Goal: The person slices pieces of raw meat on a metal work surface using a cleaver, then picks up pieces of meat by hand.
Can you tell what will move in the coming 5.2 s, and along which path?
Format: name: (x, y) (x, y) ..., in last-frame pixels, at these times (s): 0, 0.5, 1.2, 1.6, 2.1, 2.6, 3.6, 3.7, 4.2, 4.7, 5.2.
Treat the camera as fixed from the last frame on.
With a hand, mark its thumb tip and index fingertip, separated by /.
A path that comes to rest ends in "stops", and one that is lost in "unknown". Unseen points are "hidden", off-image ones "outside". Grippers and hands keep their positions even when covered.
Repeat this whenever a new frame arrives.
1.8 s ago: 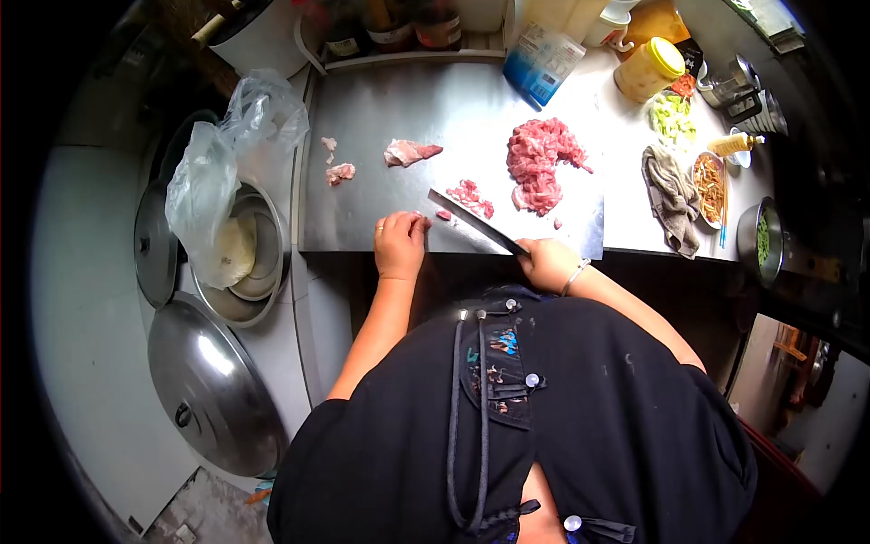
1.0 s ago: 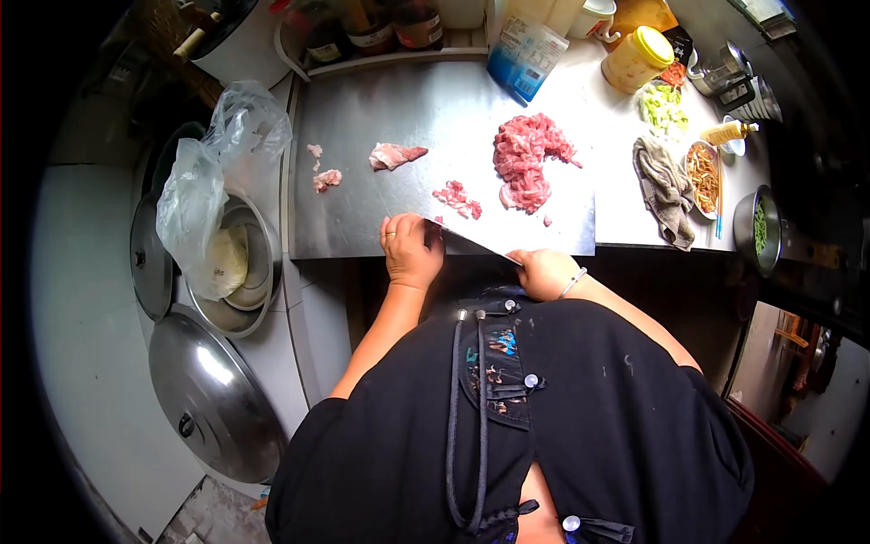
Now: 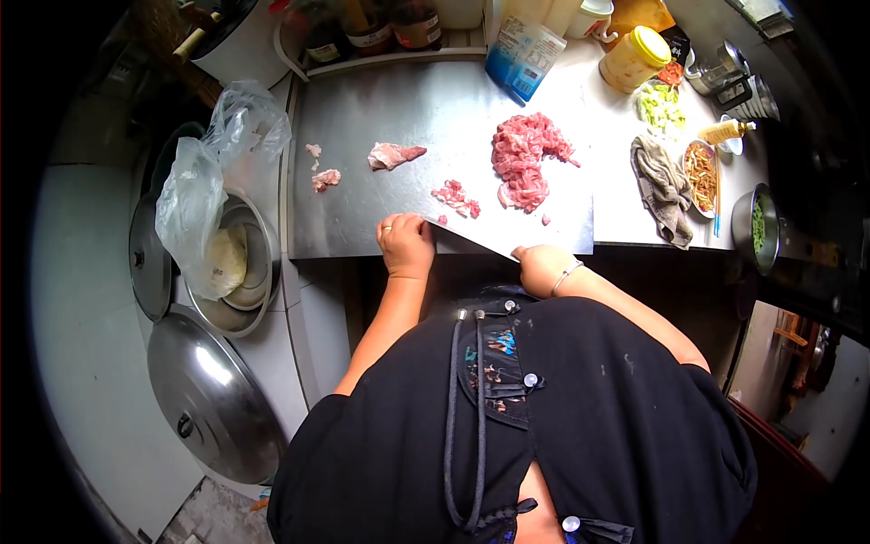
steel cleaver: (470, 238) (491, 209) (477, 211) (456, 228) (452, 235) (442, 233) (464, 222) (464, 222) (468, 247) (488, 246) (492, 232)
small strip of raw meat: (430, 212) (428, 205) (407, 227) (422, 226) (422, 223) (419, 223) (407, 229) (406, 226) (420, 218) (427, 225) (433, 232)
left hand: (425, 225)/(423, 221) (425, 210)/(427, 199) (400, 226)/(396, 220) (427, 234)/(422, 226) (421, 235)/(421, 227) (420, 238)/(422, 226) (405, 228)/(405, 220) (408, 226)/(407, 216) (426, 217)/(423, 207) (434, 222)/(426, 224) (436, 229)/(433, 227)
right hand: (528, 272)/(523, 265) (534, 253)/(535, 251) (520, 252)/(519, 244) (512, 260)/(501, 248) (510, 265)/(504, 257) (508, 264)/(502, 257) (513, 261)/(513, 254) (515, 260)/(513, 254) (532, 261)/(517, 242) (551, 270)/(535, 248) (536, 272)/(532, 261)

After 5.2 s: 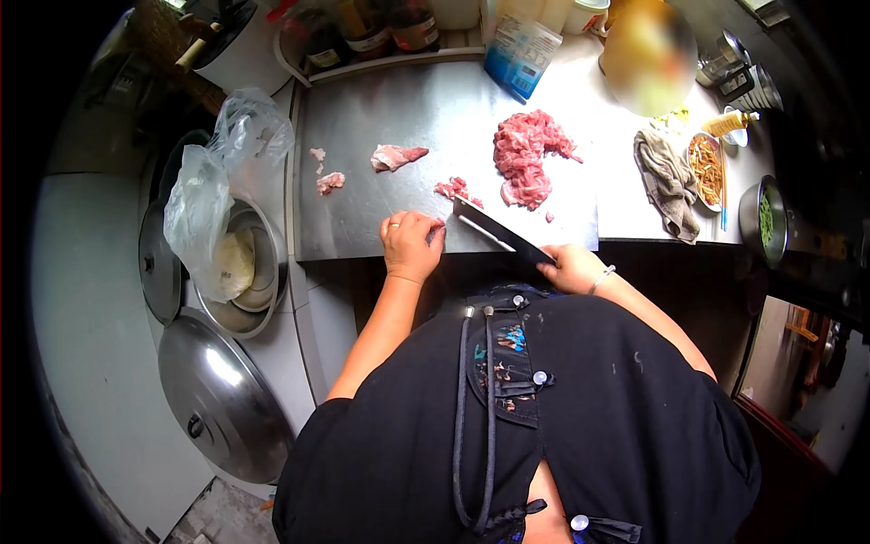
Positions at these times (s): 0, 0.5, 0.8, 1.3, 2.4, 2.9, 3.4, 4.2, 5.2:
steel cleaver: (495, 230) (478, 237) (475, 235) (487, 226) (465, 221) (449, 216) (464, 211) (461, 231) (467, 212)
small strip of raw meat: (436, 231) (438, 229) hidden hidden (409, 226) (406, 227) (422, 227) (436, 221) (437, 223)
left hand: (439, 229)/(436, 226) (439, 230)/(434, 229) (437, 230)/(433, 229) (426, 217)/(423, 217) (402, 216)/(405, 208) (394, 227)/(399, 217) (423, 234)/(422, 228) (434, 235)/(434, 229) (435, 233)/(438, 227)
right hand: (539, 269)/(536, 258) (525, 271)/(521, 258) (526, 266)/(515, 257) (534, 266)/(533, 260) (509, 261)/(512, 254) (492, 255)/(497, 248) (512, 248)/(511, 240) (523, 262)/(517, 255) (519, 248)/(515, 244)

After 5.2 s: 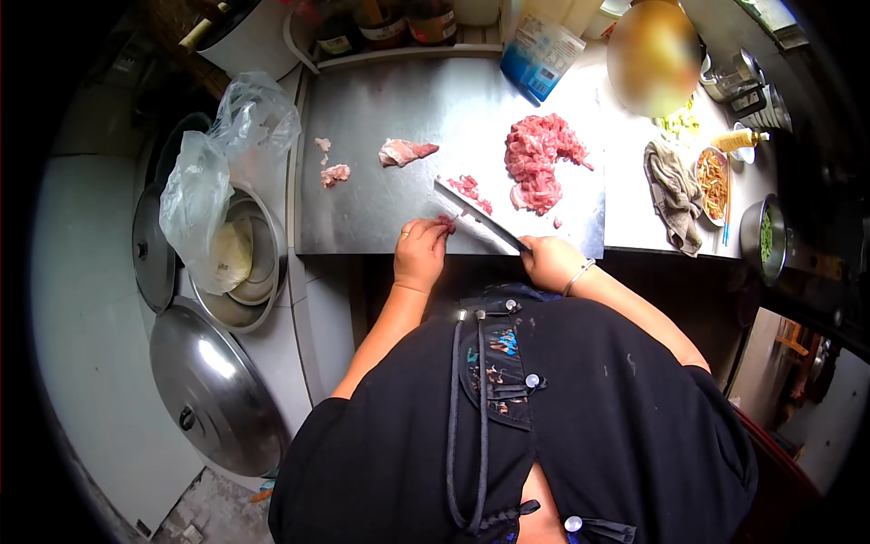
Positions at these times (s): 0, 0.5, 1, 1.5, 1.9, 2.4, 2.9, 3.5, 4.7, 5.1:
steel cleaver: (477, 214) (480, 241) (451, 232) (491, 233) (469, 238) (458, 238) (463, 237) (475, 240) (505, 235) (489, 232)
small strip of raw meat: (446, 223) (446, 223) (442, 219) (436, 230) (428, 231) (425, 221) (432, 220) (412, 223) (447, 217) (445, 221)
left hand: (443, 233)/(447, 227) (440, 237)/(441, 230) (440, 236)/(438, 226) (434, 236)/(432, 226) (436, 240)/(429, 229) (424, 238)/(424, 228) (429, 242)/(428, 230) (408, 229)/(404, 227) (444, 218)/(439, 215) (448, 223)/(442, 219)
right hand: (528, 254)/(524, 249) (536, 277)/(524, 262) (509, 263)/(506, 258) (539, 273)/(537, 265) (524, 269)/(516, 259) (522, 266)/(516, 261) (528, 263)/(523, 259) (540, 269)/(534, 263) (555, 273)/(549, 261) (530, 275)/(529, 267)

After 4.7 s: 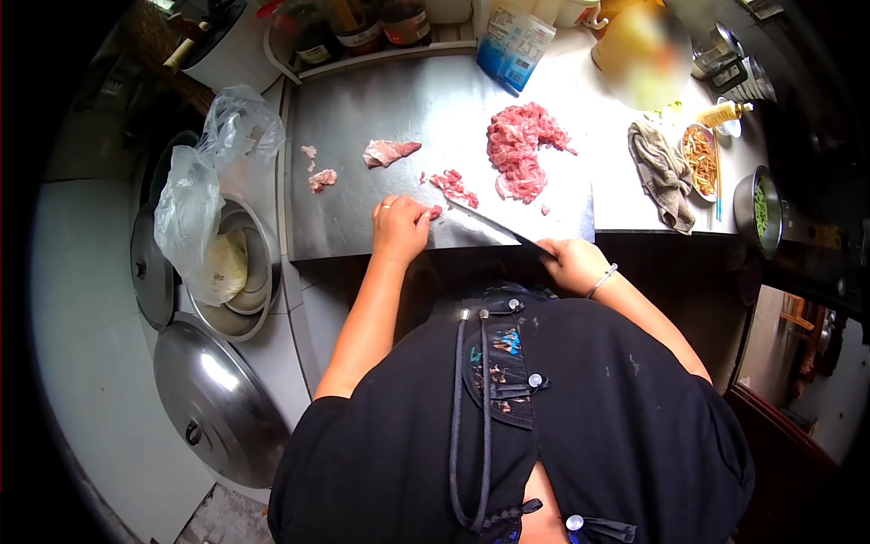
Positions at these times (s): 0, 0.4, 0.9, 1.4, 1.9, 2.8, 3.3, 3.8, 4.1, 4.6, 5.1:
steel cleaver: (492, 224) (476, 224) (464, 221) (480, 225) (470, 229) (477, 220) (470, 228) (461, 228) (475, 221) (460, 226) (467, 207)
small strip of raw meat: (434, 212) (432, 215) (434, 214) (436, 212) (436, 213) (436, 215) (435, 214) (434, 214) (422, 210) (401, 213) (397, 217)
left hand: (430, 213)/(425, 211) (435, 218)/(428, 214) (435, 215)/(430, 213) (431, 215)/(429, 214) (432, 219)/(426, 216) (426, 215)/(427, 211) (431, 221)/(427, 220) (417, 220)/(414, 218) (421, 216)/(422, 212) (404, 217)/(397, 204) (401, 224)/(393, 210)
right hand: (545, 259)/(538, 247) (520, 263)/(519, 255) (516, 259)/(511, 255) (530, 262)/(526, 256) (518, 263)/(513, 258) (522, 259)/(523, 254) (517, 264)/(514, 263) (518, 265)/(512, 259) (520, 262)/(519, 258) (511, 259)/(509, 255) (516, 242)/(515, 240)

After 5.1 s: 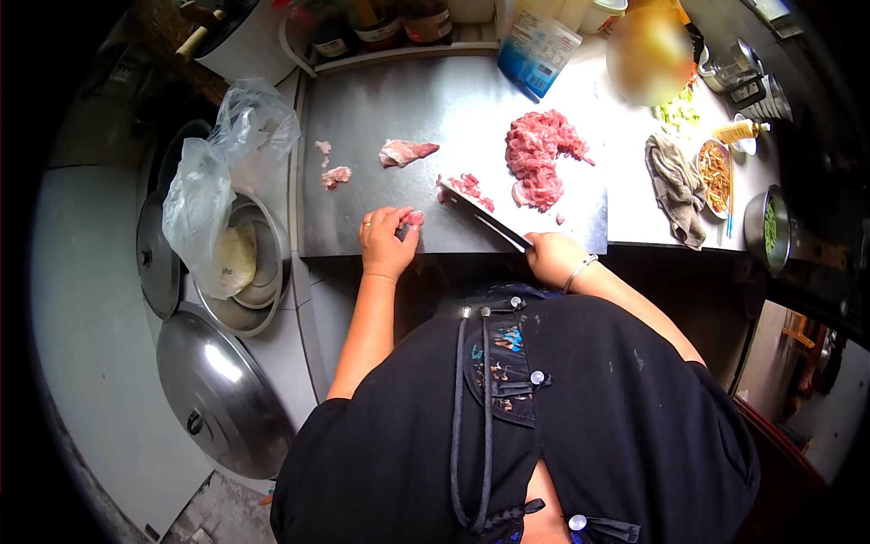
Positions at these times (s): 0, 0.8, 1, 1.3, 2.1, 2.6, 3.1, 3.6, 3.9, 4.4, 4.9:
steel cleaver: (483, 214) (463, 232) (462, 232) (447, 229) (442, 231) (428, 223) (447, 218) (462, 208) (469, 213) (464, 224) (465, 223)
small strip of raw meat: (412, 219) (434, 215) (436, 215) (428, 213) (425, 215) (422, 211) (404, 230) (406, 219) (416, 233) (419, 237) (413, 215)
left hand: (416, 227)/(408, 212) (431, 232)/(434, 219) (433, 233)/(438, 219) (441, 229)/(441, 217) (425, 235)/(416, 229) (427, 219)/(423, 211) (395, 238)/(393, 234) (404, 222)/(404, 209) (420, 244)/(409, 221) (412, 232)/(414, 220) (407, 220)/(399, 229)
right hand: (530, 252)/(528, 249) (526, 261)/(522, 253) (526, 258)/(519, 248) (509, 252)/(505, 244) (498, 250)/(489, 240) (486, 242)/(483, 233) (509, 243)/(505, 233) (510, 244)/(510, 242) (516, 250)/(515, 244) (516, 256)/(509, 248) (516, 257)/(510, 248)

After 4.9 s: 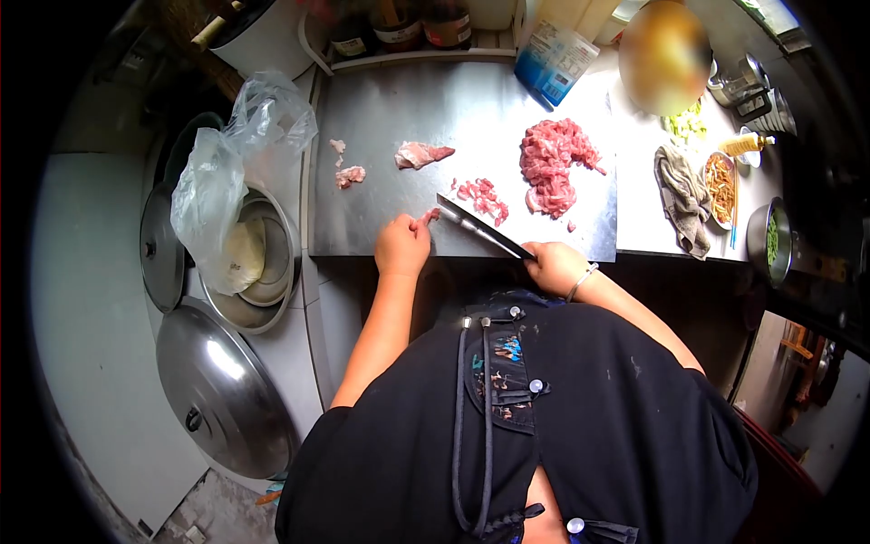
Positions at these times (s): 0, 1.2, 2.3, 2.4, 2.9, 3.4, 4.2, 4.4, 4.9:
steel cleaver: (480, 227) (457, 242) (472, 242) (472, 235) (463, 246) (442, 237) (442, 230) (449, 223) (466, 207)
small strip of raw meat: (427, 218) (428, 215) (435, 220) (434, 227) (439, 226) (439, 221) (452, 219) (450, 220) (433, 229)
left hand: (421, 223)/(412, 231) (420, 230)/(417, 234) (430, 235)/(426, 232) (430, 237)/(427, 233) (435, 240)/(428, 240) (442, 234)/(438, 221) (459, 242)/(457, 220) (457, 243)/(453, 220) (428, 242)/(424, 238)
right hand: (529, 263)/(523, 254) (514, 270)/(505, 261) (530, 266)/(527, 257) (529, 265)/(525, 257) (519, 278)/(511, 268) (503, 259)/(497, 246) (503, 250)/(501, 239) unknown

